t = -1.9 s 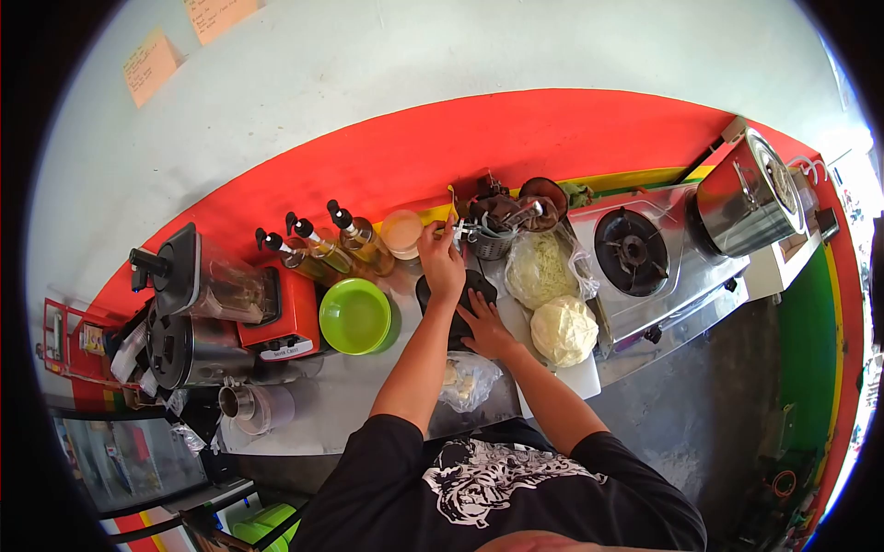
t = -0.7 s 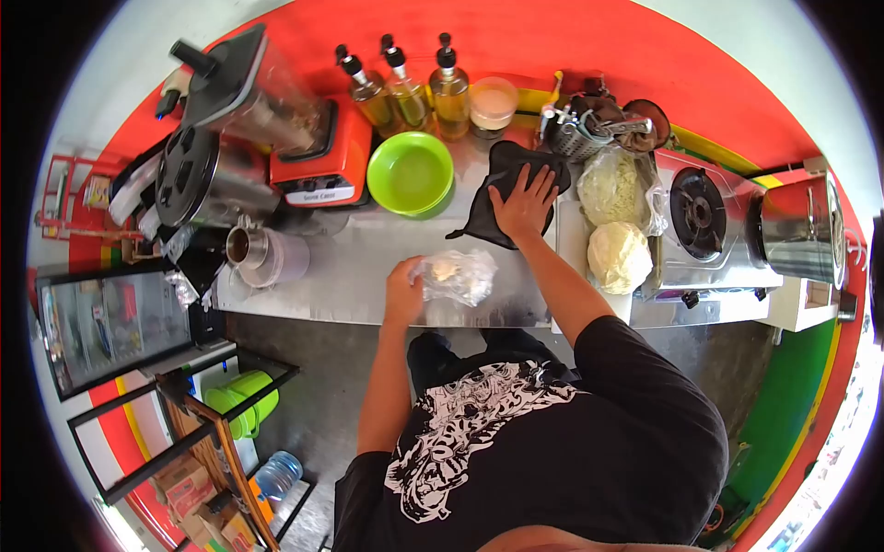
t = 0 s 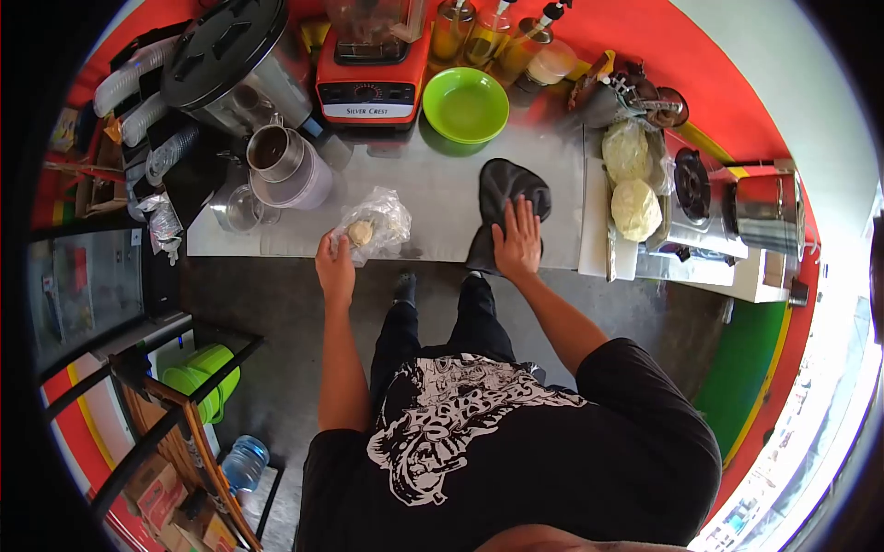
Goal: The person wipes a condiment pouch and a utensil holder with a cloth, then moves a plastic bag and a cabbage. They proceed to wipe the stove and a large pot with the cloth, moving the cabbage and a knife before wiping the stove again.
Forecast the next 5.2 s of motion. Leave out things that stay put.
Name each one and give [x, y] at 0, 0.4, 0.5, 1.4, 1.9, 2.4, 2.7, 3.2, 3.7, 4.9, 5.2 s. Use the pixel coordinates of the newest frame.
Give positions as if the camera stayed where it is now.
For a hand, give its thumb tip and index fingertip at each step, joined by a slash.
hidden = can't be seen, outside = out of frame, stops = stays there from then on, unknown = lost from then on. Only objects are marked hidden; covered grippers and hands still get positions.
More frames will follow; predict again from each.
black cleaning cloth: [508, 204] [451, 245] [498, 245] [425, 214] [364, 240] [491, 224] [395, 232] [420, 224] stops
small clear plastic bag of food: [373, 225] [382, 214] [379, 214] [314, 241] [297, 265] [342, 234] [353, 216] [517, 205] [562, 189] [578, 136] [578, 136]
left hand: [344, 233]/[341, 224] [368, 217]/[337, 197] [386, 218]/[342, 186] [314, 258]/[298, 238] [301, 281]/[283, 263] [339, 254]/[327, 228] [352, 235]/[339, 208] [508, 222]/[515, 182] [543, 172]/[537, 167] [584, 237]/[593, 212] [575, 247]/[590, 223]
right hand: [494, 223]/[507, 197] [477, 231]/[478, 226] [534, 237]/[532, 237] [410, 232]/[401, 217] [377, 213]/[375, 205] [477, 249]/[485, 226] [415, 258]/[402, 231] [522, 218]/[541, 192] [591, 198]/[596, 177] [633, 247]/[647, 236] [606, 264]/[621, 250]

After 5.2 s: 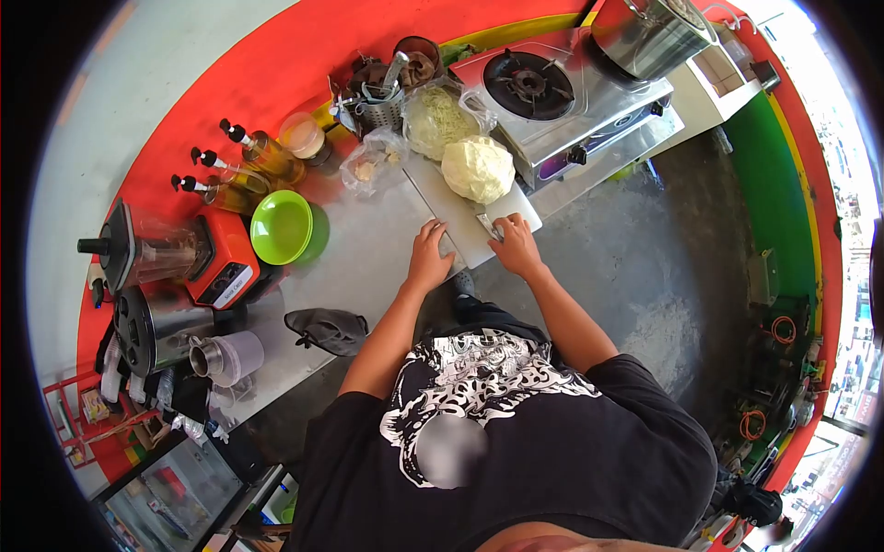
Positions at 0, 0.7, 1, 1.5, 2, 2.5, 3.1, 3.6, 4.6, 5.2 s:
black cleaning cloth: [327, 330] [327, 330] [323, 326] [320, 328] [320, 328] [320, 328] [320, 328] [324, 332] [466, 224] [462, 180]
head of cabbage: [478, 168] [478, 168] [478, 168] [478, 168] [477, 170] [471, 183] [410, 229] [384, 235] stops
white cutting board: [471, 210] [475, 204] [475, 204] [474, 202] [477, 209] [477, 223] [425, 257] [398, 269] stops
steel kitchen knife: [488, 225] [452, 233] [489, 239] [488, 233] [486, 235] [490, 246] [445, 290] [424, 313] stops
left hand: [450, 250]/[445, 219] [366, 287]/[345, 271] [349, 314]/[317, 305] [410, 246]/[389, 222] [435, 179]/[413, 152] [433, 194]/[408, 167] [379, 251]/[349, 230] [338, 318]/[305, 304] [419, 268]/[390, 233] [410, 261]/[389, 227]
right hand: [490, 241]/[497, 215] [479, 263]/[483, 249] [489, 255]/[494, 237] [495, 241]/[525, 216] [510, 234]/[537, 218] [513, 237]/[534, 217] [466, 277]/[482, 239] [438, 291]/[463, 251] [461, 248]/[461, 223] [463, 202]/[456, 180]

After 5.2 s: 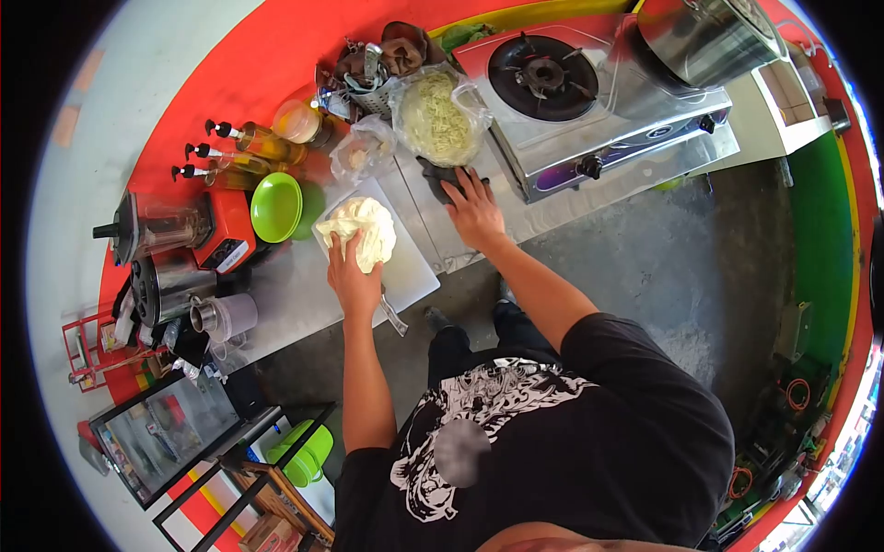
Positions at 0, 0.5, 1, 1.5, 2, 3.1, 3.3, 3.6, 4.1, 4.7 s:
black cleaning cloth: [449, 181] [506, 194] [505, 194] [472, 159] [426, 88] [504, 210] [513, 210] [476, 192] [416, 222] [488, 222]
head of cabbage: [359, 232] [356, 234] [356, 234] [356, 234] [356, 234] [356, 234] [356, 234] [356, 234] [356, 234] [386, 220]
white cutting board: [380, 255] [380, 255] [380, 255] [380, 255] [380, 255] [380, 255] [380, 255] [380, 255] [378, 260] [403, 236]
plastic bag of shredded cabbage: [438, 117] [438, 117] [439, 106] [422, 125] [410, 145] [423, 130] [425, 119] [429, 126] [435, 118] [435, 118]
left hand: [380, 262]/[360, 226] [445, 188]/[413, 156] [486, 126]/[449, 94] [395, 137]/[392, 138] [401, 178]/[397, 165] [455, 143]/[446, 127] [459, 131]/[449, 115] [445, 157]/[433, 140] [338, 262]/[324, 258] [388, 248]/[368, 244]
right hand: [449, 204]/[445, 179] [508, 227]/[509, 198] [508, 229]/[510, 198] [467, 183]/[475, 155] [441, 123]/[426, 92] [523, 243]/[510, 221] [526, 246]/[516, 220] [478, 224]/[472, 193] [435, 251]/[419, 233] [516, 243]/[500, 230]

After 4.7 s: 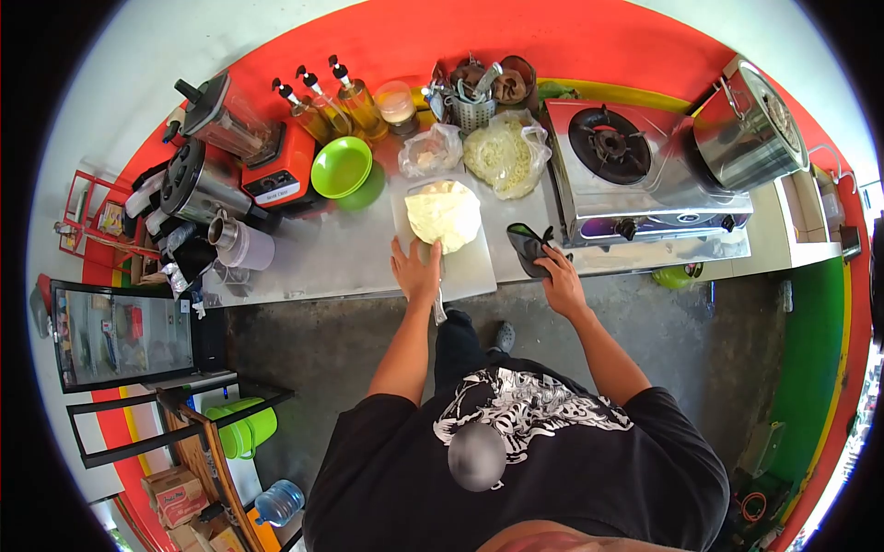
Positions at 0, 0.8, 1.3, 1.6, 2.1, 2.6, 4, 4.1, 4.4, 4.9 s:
black cleaning cloth: [532, 248] [554, 254] [572, 248] [580, 213] [561, 157] [538, 112] [559, 132] [558, 138] [575, 196] [662, 185]
head of cabbage: [443, 215] [525, 208] [526, 205] [526, 201] [523, 209] stops
white cutting board: [445, 241] [510, 240] stops
left hand: [435, 240]/[416, 232] [521, 239]/[491, 222] [521, 235]/[491, 204] [551, 209]/[546, 173] [551, 184]/[540, 165] [546, 180]/[533, 175] [539, 179]/[534, 178] [539, 179]/[533, 179] [541, 178]/[537, 179] [547, 180]/[542, 180]
right hand: [548, 275]/[538, 260] [547, 274]/[552, 251] [570, 257]/[579, 240] [580, 228]/[597, 207] [563, 168]/[558, 143] [533, 129]/[534, 123] [550, 151]/[548, 145] [552, 158]/[550, 152] [566, 216]/[563, 203] [641, 186]/[662, 178]

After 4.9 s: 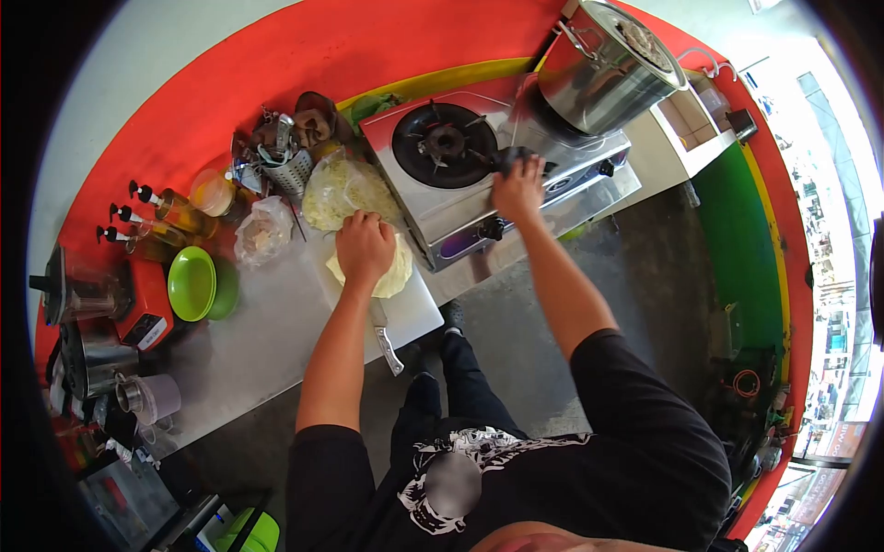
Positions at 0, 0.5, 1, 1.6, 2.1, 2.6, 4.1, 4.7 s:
black cleaning cloth: [518, 164] [460, 234] [454, 216] [439, 229] [495, 190] [496, 198] [538, 162] [463, 103]
left hand: [383, 219]/[379, 219] [383, 218]/[379, 216] [384, 219]/[379, 217] [385, 220]/[379, 218] [389, 219]/[384, 211] [423, 181]/[403, 165] [439, 171]/[410, 158] [440, 171]/[407, 158]
right hand: [493, 175]/[516, 156] [491, 223]/[479, 213] [442, 231]/[440, 205] [420, 251]/[421, 224] [466, 198]/[485, 172] [472, 213]/[490, 182] [539, 180]/[528, 154] [451, 98]/[437, 96]

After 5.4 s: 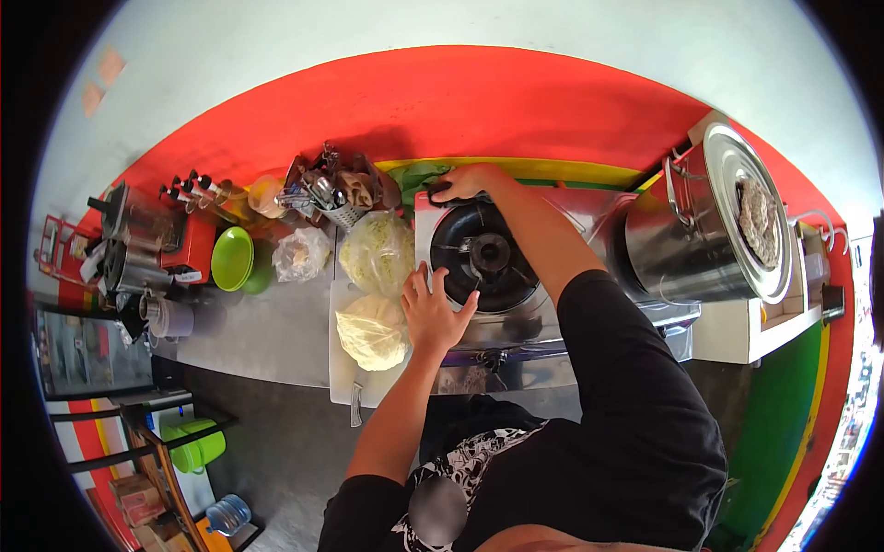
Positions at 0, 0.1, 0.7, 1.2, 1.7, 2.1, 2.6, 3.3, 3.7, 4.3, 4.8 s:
black cleaning cloth: [449, 190] [477, 188] [565, 294] [583, 193] [593, 237] [629, 302] [597, 191] [587, 296] [657, 317] [592, 305] [575, 309]
right hand: [433, 197]/[437, 183] [460, 188]/[465, 178] [556, 311]/[568, 277] [565, 198]/[589, 178] [582, 259]/[597, 238] [606, 319]/[627, 300] [573, 192]/[587, 176] [574, 320]/[582, 294] [638, 307]/[656, 302] [581, 332]/[594, 312] [544, 337]/[560, 321]

